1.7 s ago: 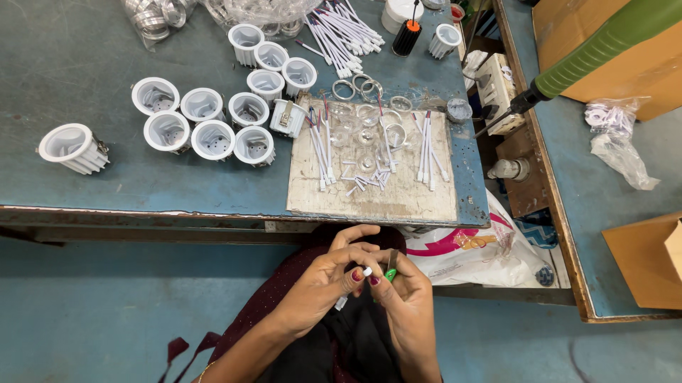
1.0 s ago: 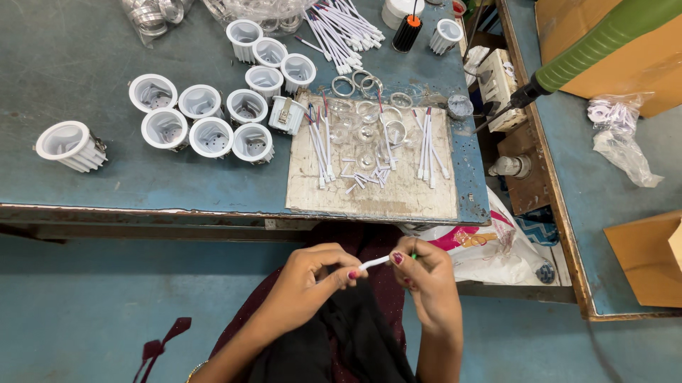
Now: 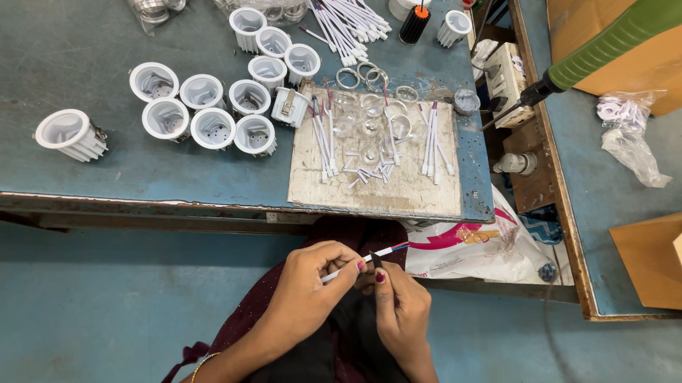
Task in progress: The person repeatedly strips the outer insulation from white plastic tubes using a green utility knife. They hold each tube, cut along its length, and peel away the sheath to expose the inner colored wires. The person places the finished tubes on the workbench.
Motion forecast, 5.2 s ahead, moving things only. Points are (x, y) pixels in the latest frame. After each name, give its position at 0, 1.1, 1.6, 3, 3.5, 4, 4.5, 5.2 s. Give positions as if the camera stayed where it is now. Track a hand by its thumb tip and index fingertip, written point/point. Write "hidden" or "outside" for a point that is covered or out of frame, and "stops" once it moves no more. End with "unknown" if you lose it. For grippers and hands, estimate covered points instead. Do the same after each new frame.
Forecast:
green utility knife: (375, 274) (363, 289) (365, 291) (397, 236) (399, 164) stops
white sheathed cable with colored wires: (357, 264) (357, 266) (338, 281) (320, 241) (311, 232) (351, 256) (357, 265) (324, 264)
left hand: (360, 265)/(359, 266) (356, 268)/(358, 277) (356, 279)/(354, 277) (333, 241)/(331, 236) (321, 229)/(324, 225) (350, 259)/(359, 252) (355, 261)/(337, 249) (343, 261)/(345, 257)
right hand: (379, 270)/(367, 265) (370, 272)/(364, 282) (370, 279)/(366, 290) (401, 204)/(386, 222) (383, 217)/(385, 209) (354, 255)/(363, 228) (366, 255)/(362, 243) (357, 259)/(361, 246)

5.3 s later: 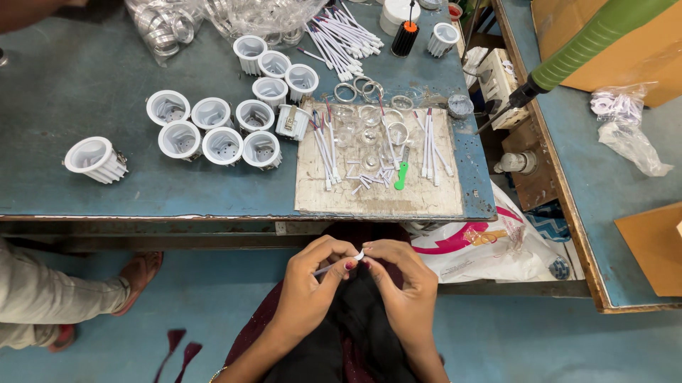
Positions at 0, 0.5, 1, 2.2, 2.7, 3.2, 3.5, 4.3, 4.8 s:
right hand: (368, 262)/(370, 250) (370, 269)/(360, 260) (367, 265)/(360, 259) (374, 264)/(367, 262) (374, 266)/(368, 251) (372, 268)/(370, 254) (377, 266)/(374, 261) (365, 270)/(363, 258) (366, 267)/(365, 260)

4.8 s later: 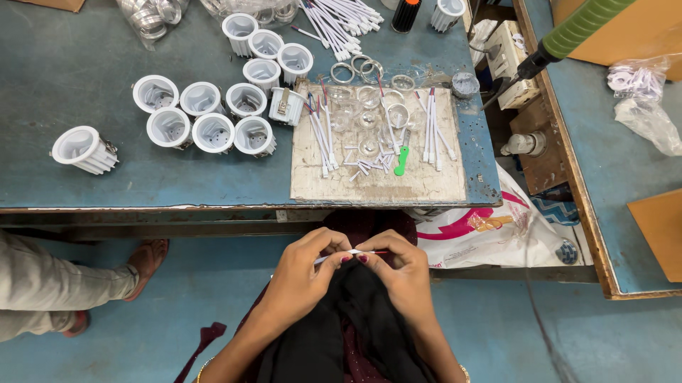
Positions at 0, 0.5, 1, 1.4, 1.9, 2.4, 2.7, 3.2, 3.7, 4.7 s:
white sheathed cable with colored wires: (334, 255) (335, 264) (334, 262) (332, 259) (332, 262) (336, 261) (332, 294) hidden hidden (304, 187)
left hand: (345, 256)/(345, 249) (345, 267)/(349, 265) (351, 257)/(348, 253) (348, 263)/(349, 258) (351, 263)/(350, 259) (343, 264)/(344, 268) (342, 298)/(342, 301) (334, 319)/(333, 318) (304, 304)/(300, 305) (285, 143)/(298, 141)
right hand: (362, 257)/(360, 250) (369, 268)/(360, 271) (367, 254)/(366, 246) (364, 260)/(360, 260) (370, 262)/(365, 261) (357, 264)/(353, 265) (358, 299)/(360, 303) unknown

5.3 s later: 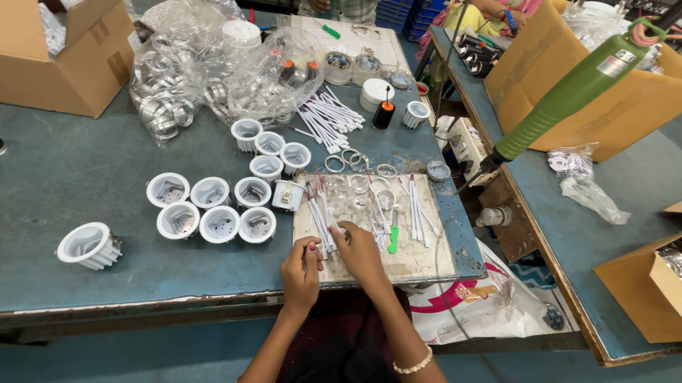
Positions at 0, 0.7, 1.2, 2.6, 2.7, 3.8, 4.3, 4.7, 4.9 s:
green utility knife: (394, 233) (394, 233) (394, 233) (442, 301) (443, 303) (407, 341) stops
white sheathed cable with colored wires: (413, 210) (416, 214) (365, 267) (377, 296) (377, 296) (381, 322) (380, 322) (379, 328) (379, 330)
left hand: (314, 236)/(323, 233) (326, 243)/(332, 240) (377, 256)/(382, 244) (383, 304)/(392, 294) (384, 305)/(390, 296) (402, 325)/(401, 318) (401, 324)/(401, 317) (401, 330)/(401, 327) (399, 333)/(399, 331)
right hand: (332, 226)/(337, 225) (419, 228)/(427, 231) (379, 285)/(375, 285) (453, 313)/(447, 292) (455, 315)/(447, 296) (411, 331)/(408, 333) (409, 329)/(406, 331) (409, 332)/(406, 338) (409, 334)/(407, 342)

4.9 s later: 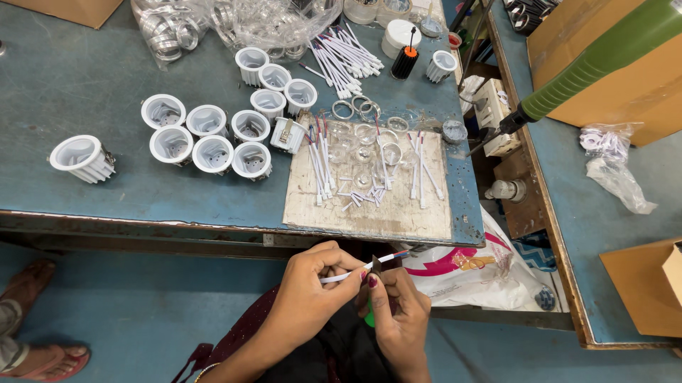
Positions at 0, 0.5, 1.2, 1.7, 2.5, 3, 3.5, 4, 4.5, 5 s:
green utility knife: (373, 292) (377, 298) (371, 303) (374, 295) (364, 292) (364, 291) (361, 293) (363, 303) stops
white sheathed cable with colored wires: (350, 274) (346, 281) (341, 283) (341, 269) (341, 274) (341, 273) (339, 274) (341, 285) (344, 294) (344, 290)
left hand: (360, 275)/(361, 274) (363, 283)/(365, 279) (358, 288)/(358, 281) (353, 273)/(358, 258) (354, 275)/(355, 269) (352, 273)/(354, 268) (350, 275)/(351, 270) (353, 288)/(355, 280) (354, 296)/(353, 287) (354, 294)/(351, 288)
right hand: (372, 280)/(370, 287) (373, 284)/(374, 296) (369, 289)/(372, 301) (374, 282)/(373, 287) (365, 280)/(365, 286) (364, 279)/(366, 284) (363, 280)/(363, 283) (366, 289)/(365, 295) stops

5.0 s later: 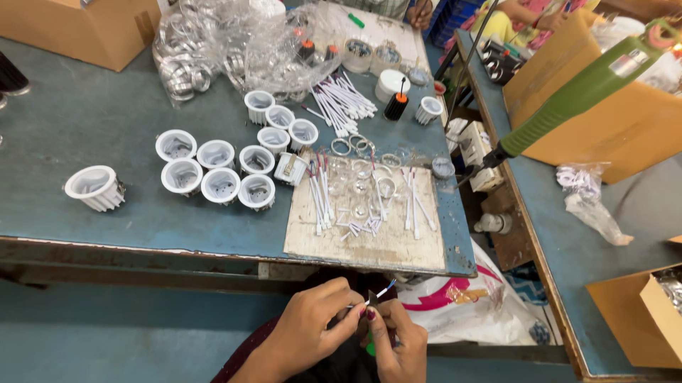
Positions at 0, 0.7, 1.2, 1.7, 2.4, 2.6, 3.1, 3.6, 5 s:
green utility knife: (372, 323) (371, 319) (371, 318) (368, 319) (370, 320) (380, 317) (384, 312) (379, 318) (365, 312)
white sheathed cable with colored wires: (352, 309) (349, 302) (348, 301) (345, 304) (342, 293) stops
left hand: (361, 313)/(358, 307) (361, 308)/(357, 306) (361, 307)/(359, 304) (357, 309)/(356, 307) (354, 296)/(354, 290) (353, 291)/(353, 285) (352, 293)/(354, 287) (351, 294)/(352, 291) (355, 295)/(355, 292)
right hand: (373, 311)/(369, 317) (370, 306)/(368, 313) (370, 305)/(368, 311) (370, 308)/(367, 314) (372, 307)/(369, 312) (381, 309)/(377, 307) (385, 303)/(383, 299) (383, 306)/(381, 306) (365, 300)/(366, 305)

